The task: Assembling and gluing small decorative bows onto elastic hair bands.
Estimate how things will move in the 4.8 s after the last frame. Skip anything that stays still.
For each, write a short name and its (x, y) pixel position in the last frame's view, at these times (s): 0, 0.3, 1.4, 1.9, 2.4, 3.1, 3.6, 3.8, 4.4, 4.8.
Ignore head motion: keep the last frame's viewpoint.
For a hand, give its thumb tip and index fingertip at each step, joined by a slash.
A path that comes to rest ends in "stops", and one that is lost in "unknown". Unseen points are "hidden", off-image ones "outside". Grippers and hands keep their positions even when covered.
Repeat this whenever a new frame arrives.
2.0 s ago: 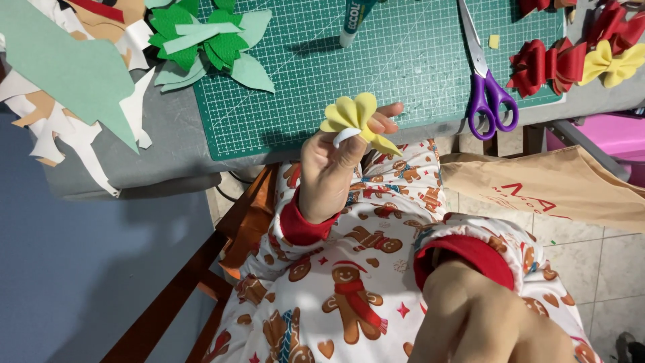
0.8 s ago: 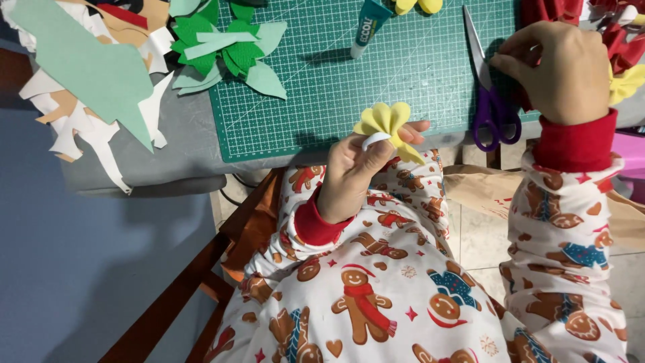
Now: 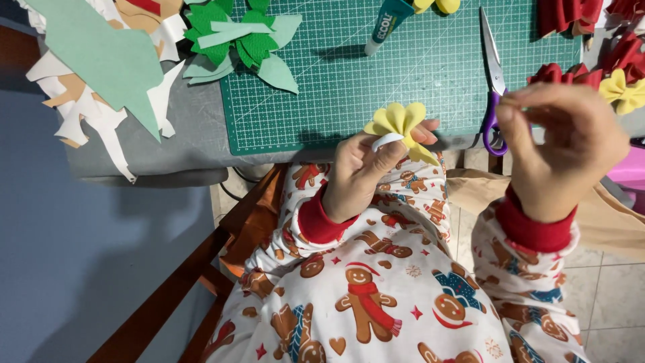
yellow bow with white elastic band: (402, 132) (400, 134) (402, 145) (404, 143) (408, 144) (384, 116) (369, 101) stops
small yellow scrap: (502, 100) (485, 111) (416, 156) (415, 157) (420, 155) hidden hidden hidden hidden hidden
left hand: (399, 146)/(421, 143) (399, 148)/(417, 129) (401, 155)/(411, 131) (402, 153)/(410, 135) (407, 157)/(416, 139) (381, 129)/(403, 118) (366, 114)/(388, 106) (363, 113)/(385, 105) (367, 115)/(381, 93) (365, 113)/(384, 98)
right hand: (508, 109)/(529, 100) (484, 155)/(491, 149) (424, 162)/(478, 177) (417, 161)/(463, 189) (421, 162)/(468, 187) (426, 171)/(429, 167) (439, 88)/(425, 121) (426, 99)/(411, 121) (396, 111)/(398, 108) (416, 105)/(417, 99)

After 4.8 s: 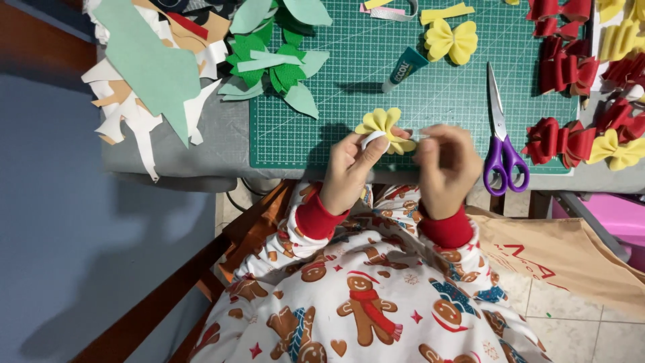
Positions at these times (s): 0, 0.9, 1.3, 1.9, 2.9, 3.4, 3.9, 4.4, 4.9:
yellow bow with white elastic band: (384, 130) (392, 136) (391, 138) (408, 163) (396, 131) (400, 135) (398, 132) (393, 130) (393, 134)
left hand: (382, 139)/(399, 129) (389, 146)/(399, 128) (390, 149)/(403, 139) (401, 166)/(399, 164) (392, 142)/(407, 142) (395, 142)/(414, 134) (396, 143)/(412, 134) (391, 139)/(409, 128) (389, 146)/(399, 137)
right hand: (427, 137)/(428, 133) (402, 129)/(412, 124) (436, 110)/(439, 120) (392, 142)/(402, 134) (408, 156)/(397, 147) (400, 162)/(395, 157) (433, 148)/(443, 140) (446, 139)/(441, 144) (418, 135)/(420, 136)

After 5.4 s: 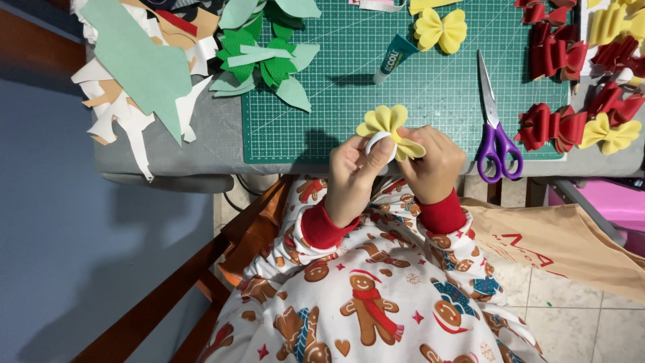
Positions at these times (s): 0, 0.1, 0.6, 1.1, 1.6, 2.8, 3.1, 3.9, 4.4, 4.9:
yellow bow with white elastic band: (389, 131) (389, 131) (389, 131) (390, 131) (385, 126) (410, 152) (403, 160) (399, 150) (398, 152) (411, 147)
left hand: (384, 144)/(396, 134) (384, 145)/(396, 131) (386, 145)/(396, 133) (386, 144)/(396, 134) (382, 138)/(395, 124) (399, 148)/(402, 126) (394, 146)/(404, 133) (398, 164)/(402, 139) (402, 163)/(402, 148) (403, 161)/(399, 122)
right hand: (396, 143)/(404, 136) (396, 142)/(405, 139) (395, 143)/(403, 135) (395, 143)/(404, 133) (395, 141)/(404, 133) (429, 175)/(439, 138) (409, 167)/(432, 139) (415, 161)/(444, 143) (427, 145)/(427, 145) (448, 136)/(435, 145)

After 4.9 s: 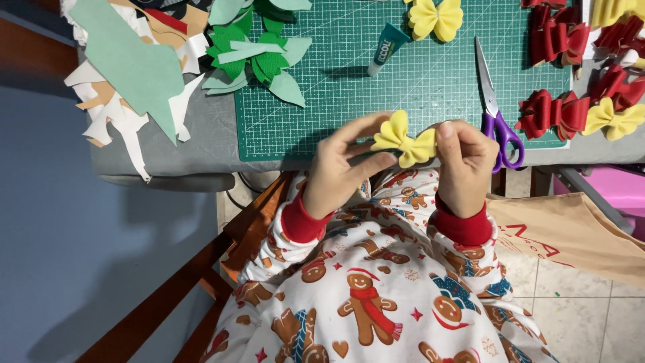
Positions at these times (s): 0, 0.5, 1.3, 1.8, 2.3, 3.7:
yellow bow with white elastic band: (404, 140) (396, 136) (402, 153) (405, 160) (406, 159) (388, 117)
left hand: (394, 155)/(390, 115) (393, 152)/(391, 137) (407, 157)/(398, 144) (412, 159)/(409, 149) (409, 158)/(408, 153) (380, 120)/(395, 104)
right hand: (444, 127)/(431, 137) (435, 132)/(426, 135) (401, 137)/(407, 131) (409, 141)/(406, 140) (401, 141)/(402, 136) (386, 154)/(392, 133)

